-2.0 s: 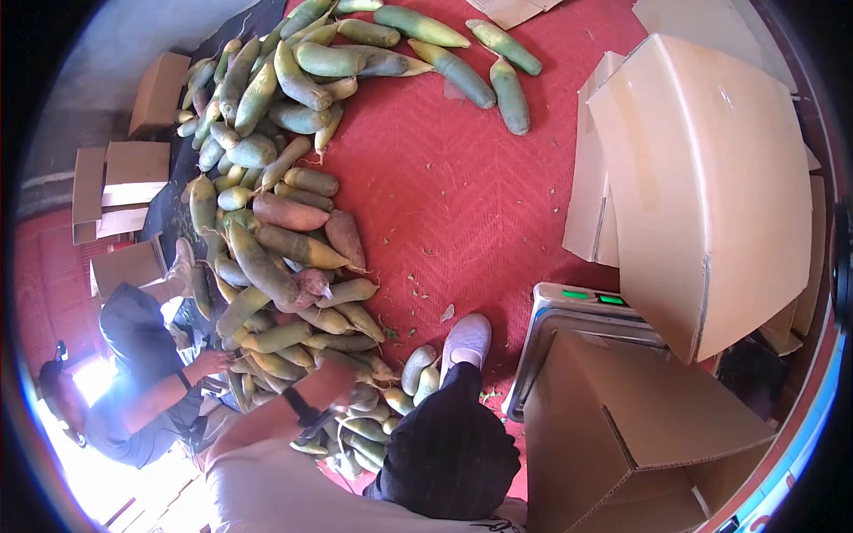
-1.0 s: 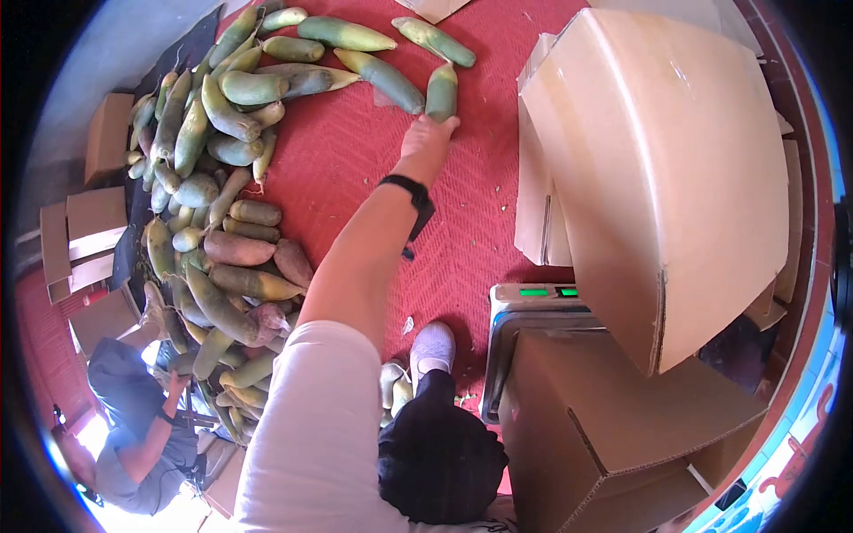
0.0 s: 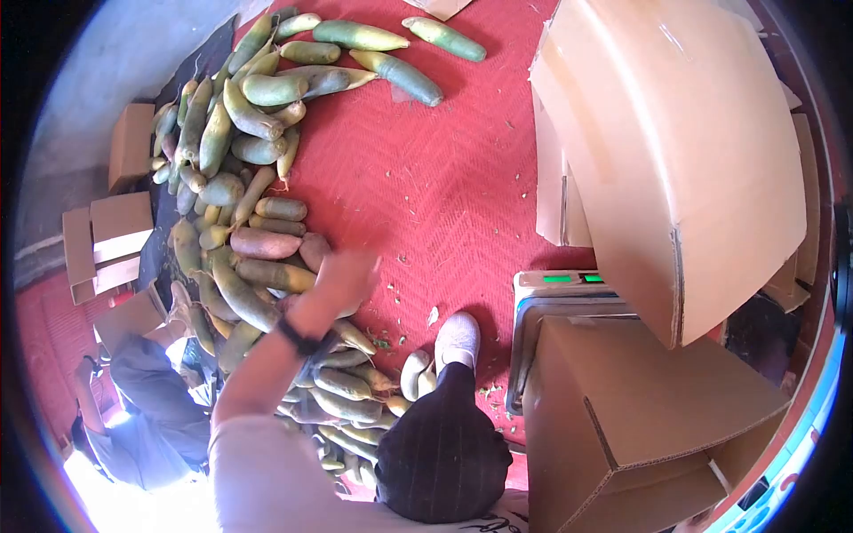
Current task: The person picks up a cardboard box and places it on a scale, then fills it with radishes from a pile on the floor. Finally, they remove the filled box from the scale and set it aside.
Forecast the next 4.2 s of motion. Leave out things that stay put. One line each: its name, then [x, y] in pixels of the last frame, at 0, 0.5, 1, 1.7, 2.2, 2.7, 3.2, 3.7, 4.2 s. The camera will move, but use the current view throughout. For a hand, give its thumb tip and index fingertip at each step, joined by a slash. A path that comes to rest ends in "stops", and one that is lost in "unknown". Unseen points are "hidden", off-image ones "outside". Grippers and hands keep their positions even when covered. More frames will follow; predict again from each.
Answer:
tapered green radish with yellow tip: [401, 76] [395, 69] [398, 138] [377, 328] [359, 370] [301, 447] outside outside outside
left hand: [372, 276]/[371, 263] [428, 106]/[431, 84] [405, 197]/[410, 185] [367, 381]/[376, 370] [353, 415]/[359, 402] [290, 460]/[300, 449] outside outside outside

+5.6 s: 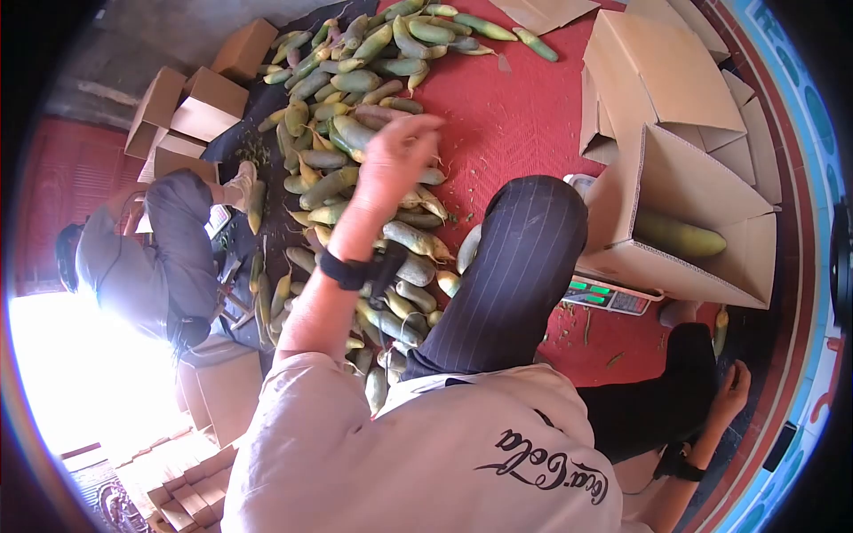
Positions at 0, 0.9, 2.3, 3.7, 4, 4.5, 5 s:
open cardboard box: [680, 224] [680, 224] [680, 224] [688, 222] [681, 226] [655, 231] [655, 231]
stubby green radish: [413, 269] [410, 264] [476, 196] [661, 238] hidden hidden hidden
left hand: [431, 144]/[437, 129] [390, 273]/[384, 243] [445, 234]/[427, 180] [607, 282]/[644, 245] [608, 282]/[643, 245] [501, 173]/[500, 132] [368, 202]/[344, 181]
right hand: [735, 367]/[739, 361] [726, 373]/[730, 369] [723, 376]/[740, 358] [722, 252]/[724, 240] [753, 307]/[754, 296] [727, 383]/[730, 374] [583, 121]/[574, 114]

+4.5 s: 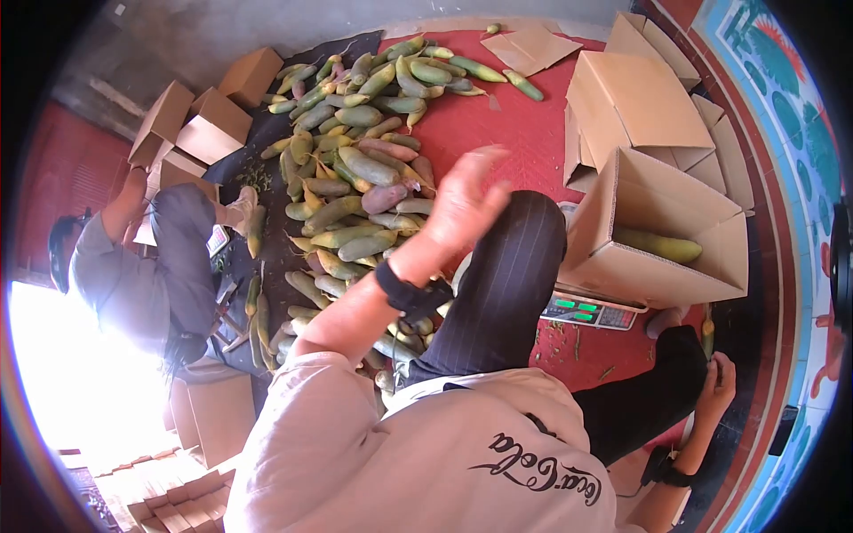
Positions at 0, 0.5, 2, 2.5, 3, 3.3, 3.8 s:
plump light green radish: hidden hidden [467, 160] [469, 196] stops
curved grey-green radish: hidden [406, 76] [406, 76] [458, 101] [430, 101] stops
long pale green radish: hidden hidden [426, 65] [426, 65] [451, 87] [463, 117] [450, 170]
left hand: [501, 187]/[501, 153] [371, 227]/[349, 207] [372, 219]/[356, 201] stops
right hand: [717, 363]/[718, 354] [566, 137]/[560, 133] [472, 129]/[472, 122] [462, 103]/[468, 95] [472, 108]/[479, 118] [500, 126]/[512, 138] [446, 130]/[450, 129]

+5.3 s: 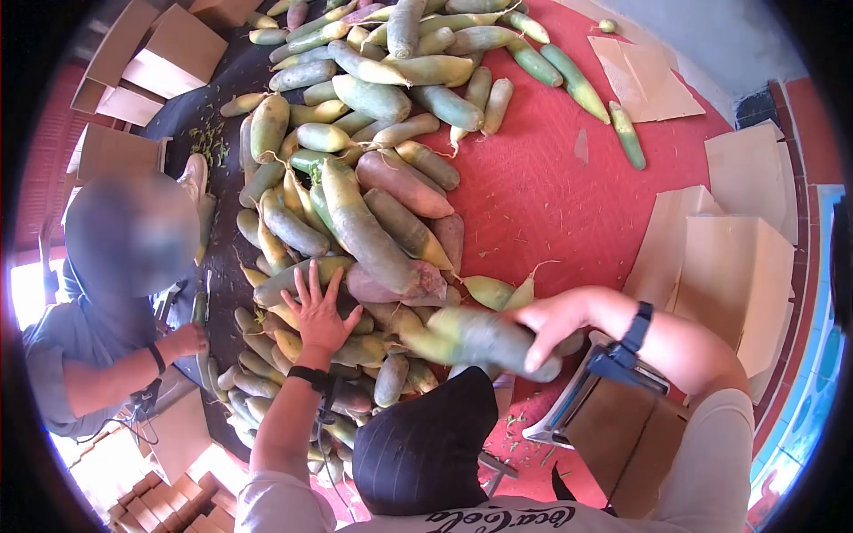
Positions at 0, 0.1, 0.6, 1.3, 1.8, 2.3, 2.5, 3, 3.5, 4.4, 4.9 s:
curved grey-green radish: [482, 340] [441, 356] [448, 367] stops
thick green radish: [446, 107] [446, 107] [443, 105] [518, 204] [507, 340] [404, 359] [404, 359] [414, 349] outside outside [682, 464]
right hand: [527, 368]/[482, 335] [483, 350]/[441, 322] [454, 126]/[467, 98] [558, 212]/[548, 213] [545, 392]/[530, 364] unknown

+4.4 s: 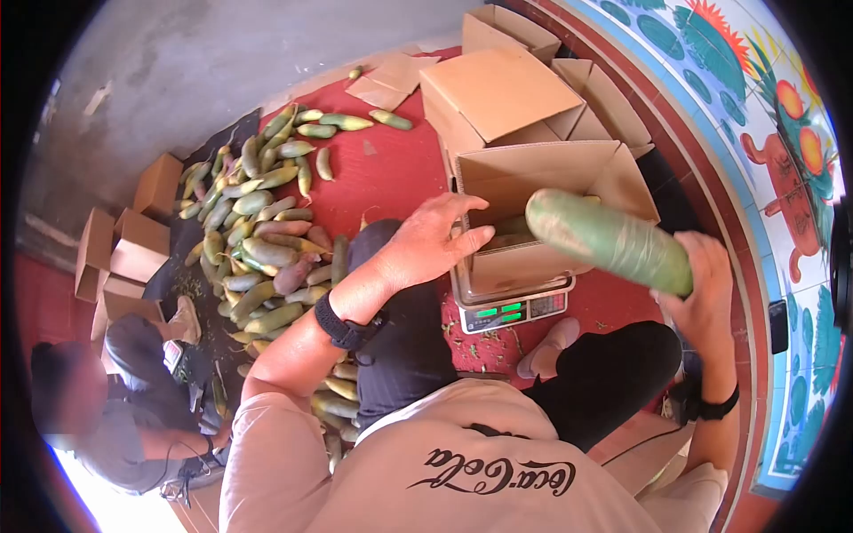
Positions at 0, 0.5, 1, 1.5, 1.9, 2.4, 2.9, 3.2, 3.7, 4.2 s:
thick green radish: [609, 243] [553, 208] [529, 214] stops
large grey-green radish: [271, 252] [271, 252] [271, 252] [271, 252] [268, 252] [265, 255] [276, 270] [292, 241] [465, 182] [550, 217]
left hand: [487, 238]/[488, 211] [470, 290]/[491, 256] [480, 272]/[491, 242] [364, 229]/[363, 212] [300, 259]/[292, 255] [295, 248]/[273, 244] [279, 266]/[268, 259] [284, 260]/[278, 237] [437, 207]/[453, 166] [545, 230]/[556, 212]
right hand: [664, 290]/[681, 237] [581, 215]/[571, 184] [626, 208]/[623, 193] [674, 294]/[673, 283] [660, 304]/[660, 295] [649, 299]/[648, 294] [639, 293]/[639, 283] [642, 295]/[642, 286] [649, 305]/[652, 296] [651, 306]/[655, 298]

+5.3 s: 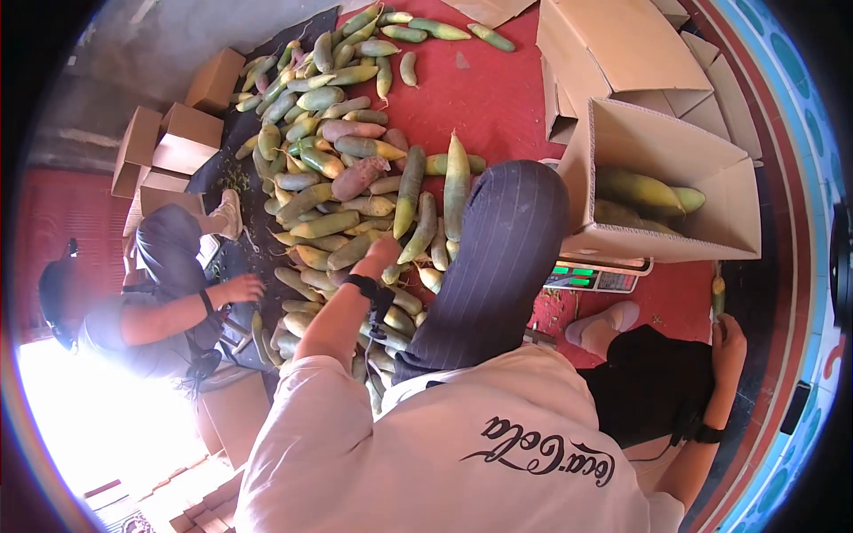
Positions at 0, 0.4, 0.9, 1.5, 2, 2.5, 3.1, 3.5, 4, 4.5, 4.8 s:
slender dark green radish with yellow end: [409, 191] [410, 187] [414, 185] [409, 171] [610, 114] [664, 206] stops
left hand: [390, 263]/[396, 250] [410, 236]/[395, 216] [416, 224]/[407, 220] [393, 190]/[401, 198] [579, 131]/[584, 159] [676, 188]/[676, 191] [565, 141]/[573, 128] [537, 153]/[540, 124] [461, 146]/[459, 117] [392, 248]/[392, 244] [422, 253]/[413, 235]
right hand: [719, 323]/[723, 316] [715, 321]/[719, 313] [714, 321]/[718, 311] [718, 331]/[723, 323] [720, 335]/[726, 326] [725, 341]/[729, 334] [722, 338]/[725, 330] [720, 333]/[725, 325] [717, 331]/[723, 323] stops

